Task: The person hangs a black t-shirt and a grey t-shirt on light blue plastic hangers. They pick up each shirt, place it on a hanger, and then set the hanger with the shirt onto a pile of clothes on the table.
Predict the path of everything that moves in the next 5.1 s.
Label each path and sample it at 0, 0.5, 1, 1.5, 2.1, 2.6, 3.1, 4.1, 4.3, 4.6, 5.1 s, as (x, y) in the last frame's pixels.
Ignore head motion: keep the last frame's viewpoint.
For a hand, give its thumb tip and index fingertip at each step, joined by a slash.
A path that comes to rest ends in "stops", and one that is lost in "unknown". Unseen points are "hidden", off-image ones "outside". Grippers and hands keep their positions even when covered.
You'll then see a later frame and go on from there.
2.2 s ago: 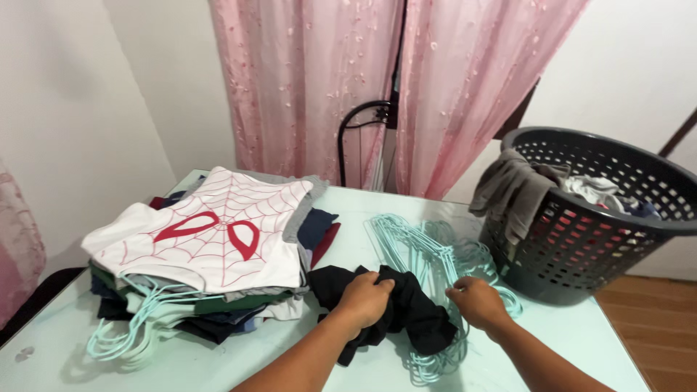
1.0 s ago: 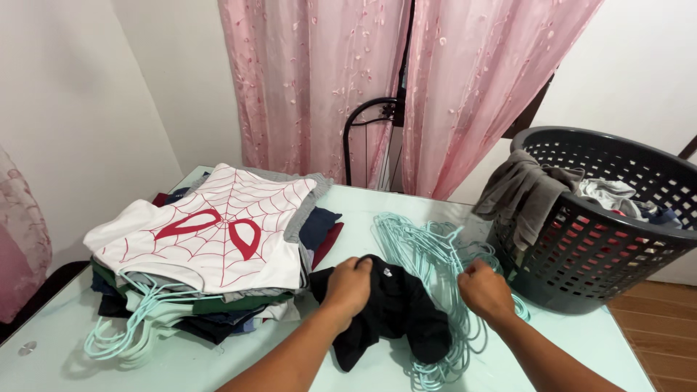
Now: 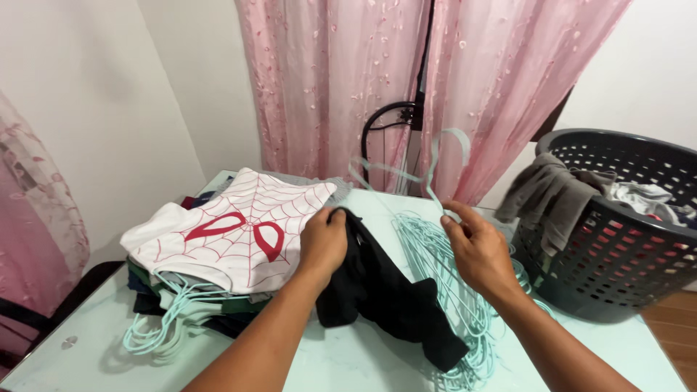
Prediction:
black t-shirt: (379, 289) (350, 250) (335, 232) (342, 251) (351, 258) (359, 248) (360, 246) (376, 235) (381, 221) (388, 221) (381, 233)
light blue plastic hanger: (425, 196) (419, 193) (429, 201) (421, 196) (398, 203) (425, 175) (425, 175) (437, 152) (451, 145) (462, 148) (463, 157)
left hand: (340, 209)/(341, 212) (306, 154)/(311, 161) (281, 135)/(289, 146) (321, 161)/(318, 159) (387, 163)/(388, 175) (378, 170)/(370, 152) (348, 171)/(348, 179) (345, 180)/(321, 120) (311, 157)/(275, 135) (299, 153)/(295, 170) (284, 132)/(284, 131)
right hand: (444, 220)/(447, 207) (438, 208)/(430, 204) (443, 221)/(433, 227) (441, 210)/(433, 224) (416, 204)/(410, 215) (436, 177)/(452, 211) (438, 181)/(438, 190) (440, 150)/(435, 168) (453, 149)/(446, 169) (459, 138)/(468, 177) (460, 146)/(465, 187)

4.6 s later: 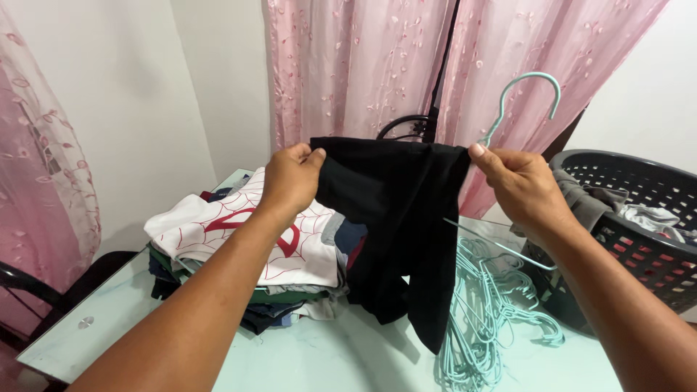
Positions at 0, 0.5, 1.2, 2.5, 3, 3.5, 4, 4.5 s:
black t-shirt: (401, 223) (394, 234) (386, 254) (381, 223) (405, 213) (416, 248) (407, 243) (396, 233)
light blue plastic hanger: (477, 157) (478, 166) (438, 159) (358, 119) (341, 122) (389, 150) (369, 144) (345, 127)
left hand: (321, 153)/(316, 169) (309, 132)/(308, 132) (428, 162)/(403, 171) (354, 115)/(317, 146) (338, 121)/(305, 158) (384, 150)/(355, 162) (365, 143)/(340, 164) (344, 125)/(312, 162)
right hand: (475, 147)/(480, 185) (475, 155)/(478, 193) (440, 148)/(447, 170) (463, 205)/(474, 194) (522, 157)/(505, 145) (500, 159)/(492, 157) (498, 139)/(491, 146) (505, 174)/(498, 162)

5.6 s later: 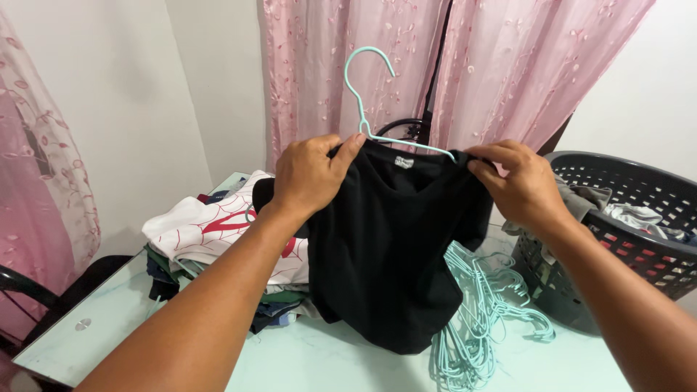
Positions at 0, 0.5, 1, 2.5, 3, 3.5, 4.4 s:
black t-shirt: (387, 240) (394, 258) (410, 236) (366, 218) (381, 201) (397, 210) (425, 182)
light blue plastic hanger: (365, 139) (398, 157) (463, 126) (386, 94) (373, 73) (427, 88) (527, 65)
left hand: (362, 137)/(330, 168) (395, 158)/(368, 177) (350, 165)/(344, 158) (342, 108)/(336, 114) (333, 94)/(327, 100) (376, 105)/(367, 106) (313, 122)/(310, 126)
right hand: (472, 167)/(469, 151) (426, 170)/(423, 156) (471, 138)/(477, 134) (486, 165)/(487, 152) (544, 121)/(543, 128) (463, 131)/(476, 106) (548, 103)/(553, 111)

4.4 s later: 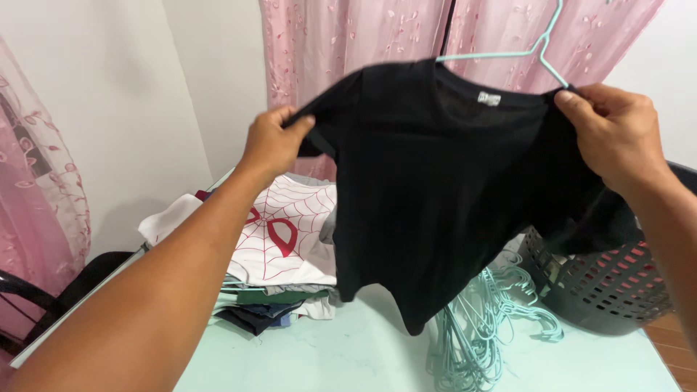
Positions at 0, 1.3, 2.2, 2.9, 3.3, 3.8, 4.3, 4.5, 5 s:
black t-shirt: (430, 180) (443, 178) (433, 215) (423, 226) (410, 232) (396, 206) (397, 212) (401, 216) (417, 216)
light blue plastic hanger: (540, 54) (512, 23) (479, 71) (484, 86) (454, 93) (396, 61) (406, 69) (425, 74) (429, 76)
left hand: (311, 117)/(308, 120) (354, 173)/(354, 184) (376, 121)/(358, 104) (387, 107)/(377, 117) (398, 103)/(384, 114) (346, 81)/(337, 91) (356, 89)/(353, 97) (374, 92)/(371, 98) (377, 98)/(377, 103)
right hand: (563, 96)/(567, 105) (550, 54)/(554, 65) (519, 101)/(522, 101) (504, 107)/(507, 106) (489, 120)/(492, 116) (576, 133)/(561, 127) (570, 132)/(560, 108) (516, 117)/(517, 92) (506, 115)/(512, 102)

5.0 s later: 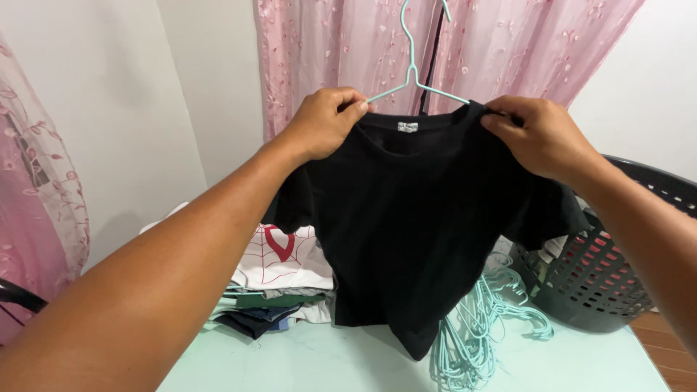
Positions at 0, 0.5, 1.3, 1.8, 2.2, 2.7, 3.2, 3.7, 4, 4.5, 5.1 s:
black t-shirt: (405, 218) (417, 212) (408, 195) (404, 173) (421, 192) (425, 179) (432, 178) (434, 197) (433, 210) (427, 226) (434, 223)
light blue plastic hanger: (413, 85) (433, 80) (398, 52) (397, 34) (435, 64) (465, 28) (463, 33) (457, 61) (451, 81) (431, 106) (462, 100)
left hand: (365, 106)/(365, 111) (350, 106)/(348, 108) (355, 77)/(348, 78) (356, 63)/(348, 67) (389, 87)/(377, 91) (350, 149)/(310, 126) (332, 179)/(333, 174) (324, 197)/(321, 190) (314, 132)/(309, 131) (378, 127)/(375, 132) (365, 121)/(359, 122)
right hand: (485, 120)/(491, 108) (507, 120)/(511, 106) (511, 132)/(515, 112) (559, 121)/(561, 96) (507, 109)/(515, 102) (533, 84)/(536, 87) (532, 84)/(538, 86) (527, 99)/(535, 101) (517, 119)/(524, 124) (502, 137)/(505, 133) (511, 129)/(510, 127)

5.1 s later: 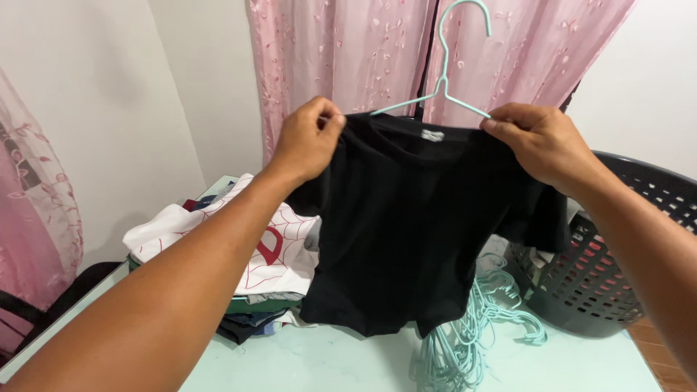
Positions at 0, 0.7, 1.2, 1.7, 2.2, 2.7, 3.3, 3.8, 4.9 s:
black t-shirt: (412, 220) (432, 223) (433, 226) (437, 250) (409, 245) (413, 228) (441, 225) (426, 210) (411, 195)
light blue plastic hanger: (441, 96) (476, 92) (465, 96) (447, 126) (420, 98) (388, 127) (424, 108) (438, 96) (440, 67)
left hand: (342, 117)/(337, 118) (315, 132)/(315, 135) (330, 125)/(323, 137) (405, 161)/(399, 173) (428, 133)/(429, 142) (476, 167)/(460, 159) (370, 146)/(349, 123) (350, 139)/(335, 141) (266, 113)/(262, 117)
right hand: (489, 125)/(489, 123) (523, 125)/(522, 119) (520, 122)/(520, 120) (488, 136)/(492, 112) (432, 130)/(418, 134) (431, 140)/(426, 153) (471, 122)/(469, 131) (485, 126)/(481, 124) (489, 91)/(490, 95)

